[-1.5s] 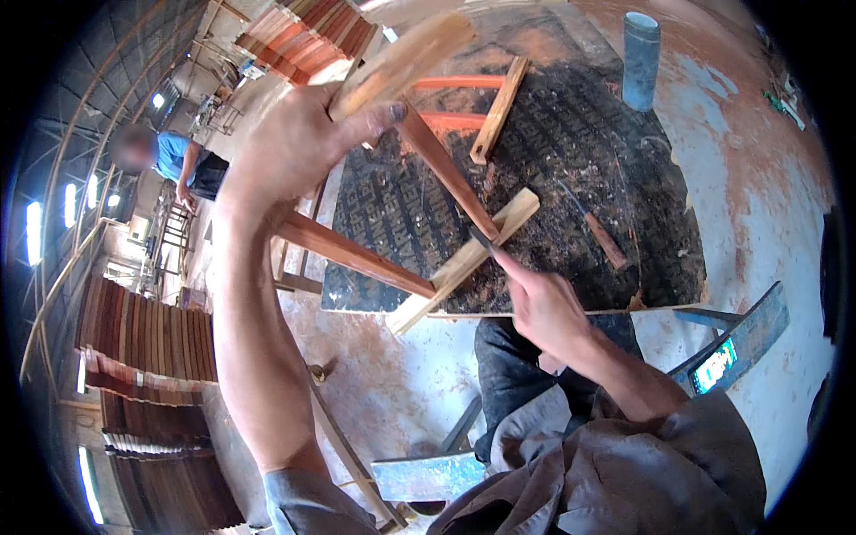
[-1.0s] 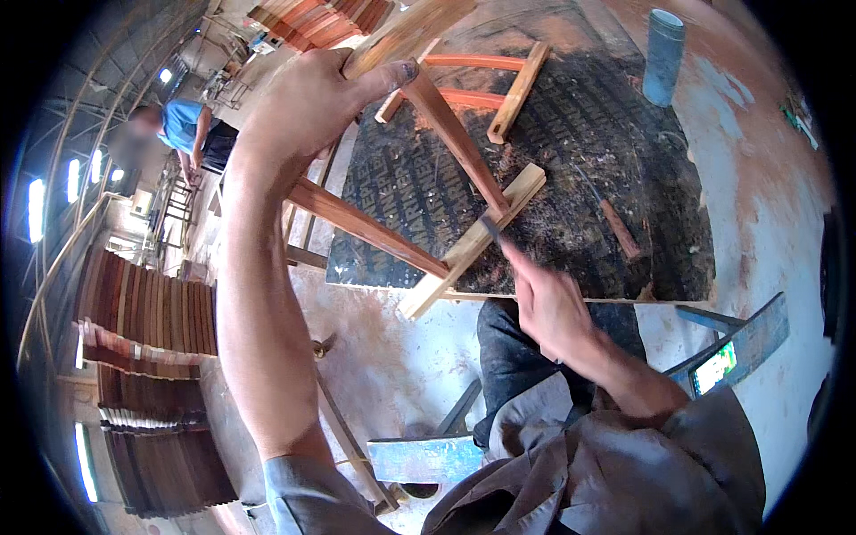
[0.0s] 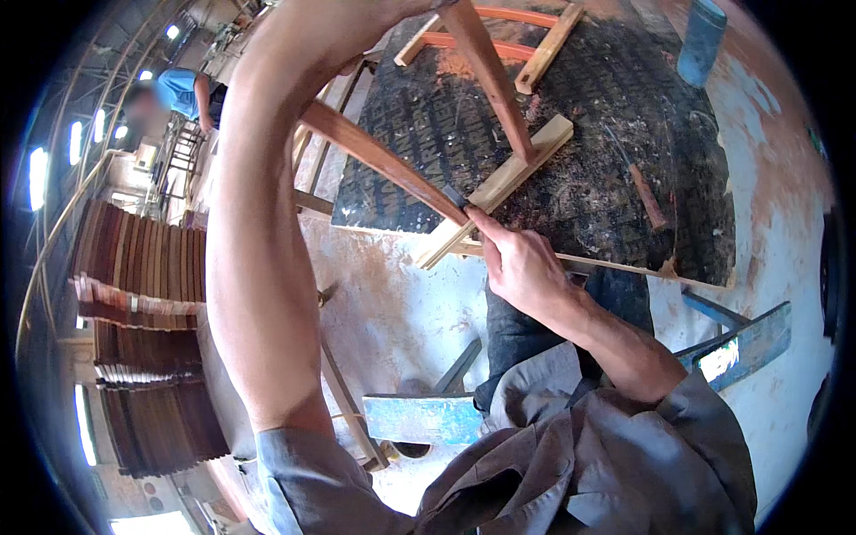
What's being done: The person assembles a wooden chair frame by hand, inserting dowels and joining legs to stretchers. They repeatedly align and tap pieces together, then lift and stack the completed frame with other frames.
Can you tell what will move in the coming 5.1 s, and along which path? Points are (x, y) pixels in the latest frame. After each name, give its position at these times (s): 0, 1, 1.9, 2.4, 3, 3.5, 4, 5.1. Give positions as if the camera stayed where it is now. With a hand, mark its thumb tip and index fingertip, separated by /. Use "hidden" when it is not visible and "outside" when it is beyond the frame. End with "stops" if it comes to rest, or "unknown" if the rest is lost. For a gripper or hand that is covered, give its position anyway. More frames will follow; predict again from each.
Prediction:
wooden chair frame with pale brown stretchers: (495, 87) (477, 95) (477, 96) (477, 89) (460, 79) (487, 137) (494, 165) (487, 171)
wide chisel with reddish handle: (479, 221) (478, 263) (462, 248) (485, 241) (608, 334) (629, 346) (616, 339) (614, 338)
left hand: outside/(377, 20) outside/(374, 24) outside/(376, 30) (452, 1)/(394, 0) (376, 25)/(358, 8) (423, 95)/(429, 88) (501, 283)/(486, 244) (490, 298)/(476, 268)
right hand: (492, 251)/(479, 215) (493, 297)/(476, 249) (473, 284)/(457, 233) (504, 262)/(486, 224) (617, 357)/(613, 330) (633, 362)/(632, 335) (623, 359)/(618, 334) (621, 352)/(615, 333)

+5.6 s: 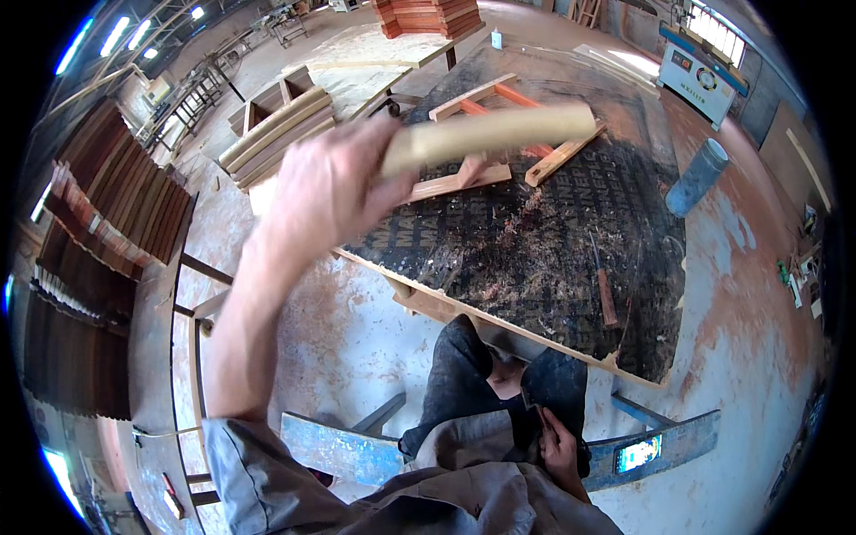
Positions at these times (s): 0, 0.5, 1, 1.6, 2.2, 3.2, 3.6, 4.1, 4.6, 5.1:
wooden chair frame with pale brown stretchers: (471, 166) (487, 152) (423, 138) (322, 145) (329, 126) (260, 101) (261, 87) (267, 77) (287, 78) (289, 69)
wide chisel with reddish handle: (543, 420) (543, 420) (494, 341) (387, 271) (412, 260) (529, 262) stops
left hand: (411, 169)/(396, 148) (408, 144)/(379, 117) (412, 94)/(375, 86) (410, 69)/(372, 80) (404, 77)/(359, 81) (197, 131)/(208, 141) (247, 124)/(258, 125) (259, 101)/(263, 110) (252, 106)/(281, 110) (546, 168)/(530, 148)
right hand: (543, 429)/(544, 410) (546, 430)/(541, 415) (509, 384)/(505, 343) (428, 299)/(411, 261) (428, 283)/(426, 247) (538, 295)/(544, 258) (543, 301)/(549, 264) (542, 300)/(546, 268) (538, 306)/(544, 269) (529, 302)/(534, 267)

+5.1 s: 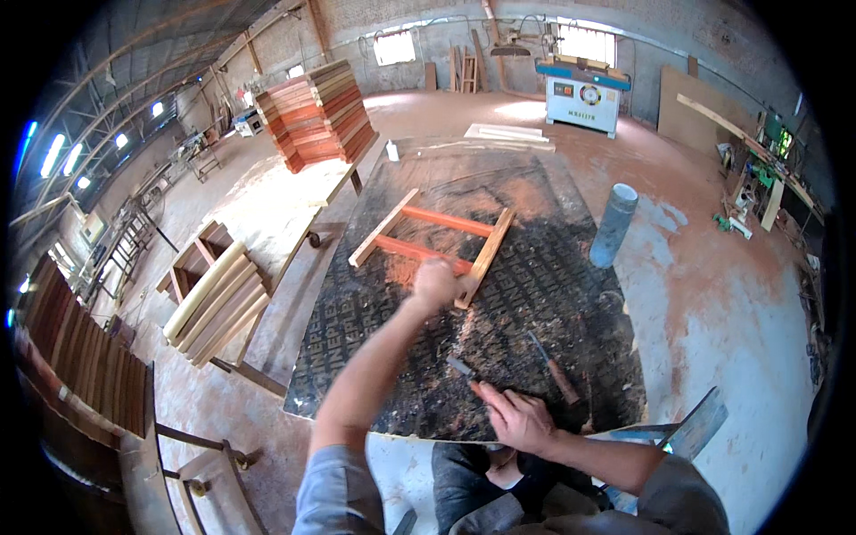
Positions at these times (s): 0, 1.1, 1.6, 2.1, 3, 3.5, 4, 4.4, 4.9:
wooden chair frame with red stretchers: (417, 253) (449, 281) (468, 345) (470, 338) (453, 332) (430, 319) (426, 323) (426, 330) (350, 320)
wide chisel with reddish handle: (479, 388) (561, 407) (586, 374) (581, 387) stops
narrow chisel with brown handle: (556, 373) (556, 373) (555, 375) (551, 389) (511, 407) (510, 405) (501, 396) (501, 408) (476, 446)
left hand: (467, 279)/(447, 264) (319, 273)/(300, 259) (353, 345)/(347, 316) (410, 310)/(378, 299) (399, 308)/(370, 251) (373, 279)/(354, 235) (373, 294)/(340, 236) (376, 298)/(341, 242) (267, 278)/(250, 223)
right hand: (492, 412)/(485, 382) (563, 416)/(560, 395) (566, 390)/(575, 368) (548, 407)/(557, 389) (514, 433)/(508, 404) (512, 430)/(506, 404) (505, 428)/(501, 395) (504, 435)/(499, 396) (475, 468)/(485, 434)

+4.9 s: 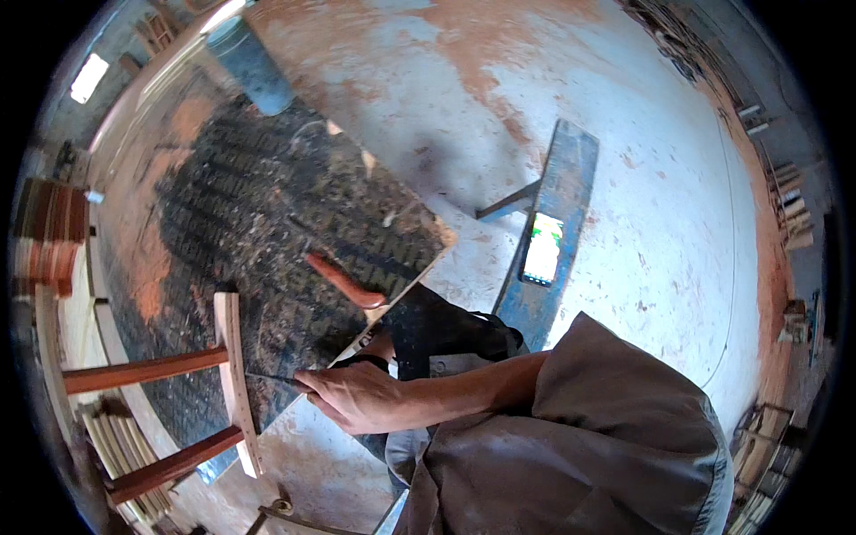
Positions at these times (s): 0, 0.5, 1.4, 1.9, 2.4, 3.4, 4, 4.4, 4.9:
wooden chair frame with red stretchers: (147, 369) (151, 353) (149, 363) (126, 362) (120, 368) (125, 353) (127, 363) (128, 357) (139, 339)
narrow chisel with brown handle: (302, 385) (300, 388) (288, 359) (281, 342) (276, 342) (273, 335) (283, 384) (287, 398) (287, 401)
left hand: (81, 429)/(55, 404) (79, 415)/(52, 392) (78, 414)/(50, 384) (85, 371)/(57, 341) (83, 375)/(53, 341) (85, 368)/(58, 346) (87, 370)/(48, 345) (90, 366)/(49, 338) (80, 376)/(53, 361)
right hand: (323, 404)/(300, 369) (336, 409)/(303, 383) (328, 396)/(282, 371) (320, 355)/(280, 340) (315, 352)/(276, 342) (323, 353)/(273, 334) (320, 390)/(281, 374) (331, 410)/(288, 394) (322, 412)/(285, 394)

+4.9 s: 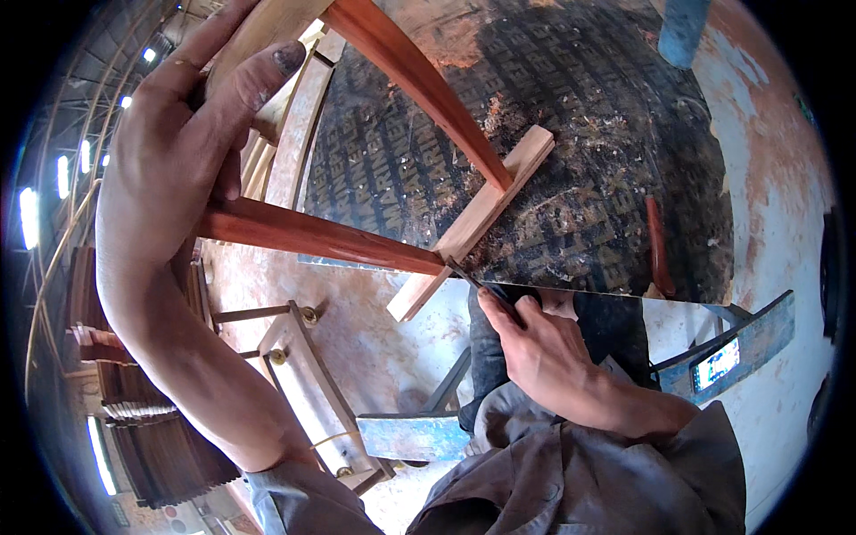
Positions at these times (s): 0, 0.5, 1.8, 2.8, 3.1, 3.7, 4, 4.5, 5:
wooden chair frame with red stretchers: (431, 94) (425, 90) (397, 106) (384, 130) (373, 143) (372, 106) (403, 86) (418, 88) (421, 93)
narrow chisel with brown handle: (490, 294) (496, 294) (468, 307) (423, 311) (421, 323) (523, 287) (567, 188) (629, 212) (629, 212)
left hand: (289, 50)/(234, 26) (281, 44)/(246, 15) (302, 39)/(253, 1) (268, 49)/(255, 28) (265, 50)/(269, 37) (284, 44)/outside (311, 49)/outside (302, 64)/(271, 4) (300, 70)/(273, 4)
right hand: (505, 330)/(488, 285) (507, 332)/(490, 283) (499, 329)/(480, 287) (485, 317)/(462, 285) (487, 324)/(462, 285) (563, 287)/(546, 248) (572, 216)/(553, 176) (502, 223)/(477, 190) (600, 216)/(610, 191)

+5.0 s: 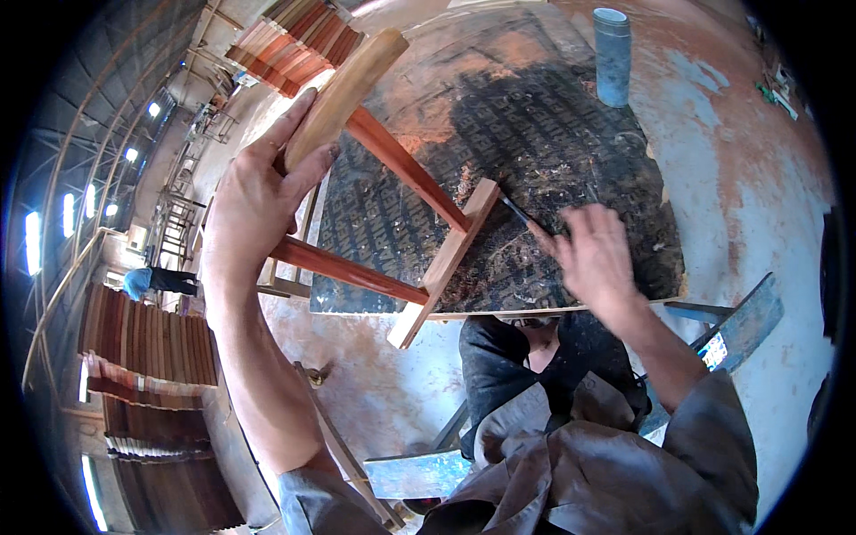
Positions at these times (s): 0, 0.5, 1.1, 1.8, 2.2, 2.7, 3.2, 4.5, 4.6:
wooden chair frame with red stretchers: (408, 170) (440, 177) (433, 173) (424, 172) (433, 178) (427, 166) (420, 164) (409, 173) (410, 173)
wide chisel with reddish handle: (606, 240) (607, 233) (517, 241) (502, 233) (515, 250) (509, 273) (480, 249) (474, 297) (464, 299)
left hand: (333, 154)/(310, 102) (343, 163)/(324, 99) (341, 159)/(313, 103) (336, 151)/(302, 106) (340, 153)/(309, 102) (349, 145)/(318, 106) (351, 152)/(329, 99) (367, 138)/(325, 90) (365, 138)/(321, 90)
right hand: (557, 247)/(562, 226) (600, 249)/(610, 230) (525, 263)/(515, 234) (509, 260)/(494, 230) (519, 264)/(504, 235) (520, 312)/(506, 267) (505, 284)/(487, 242) (491, 317)/(478, 279) (482, 327)/(469, 290)

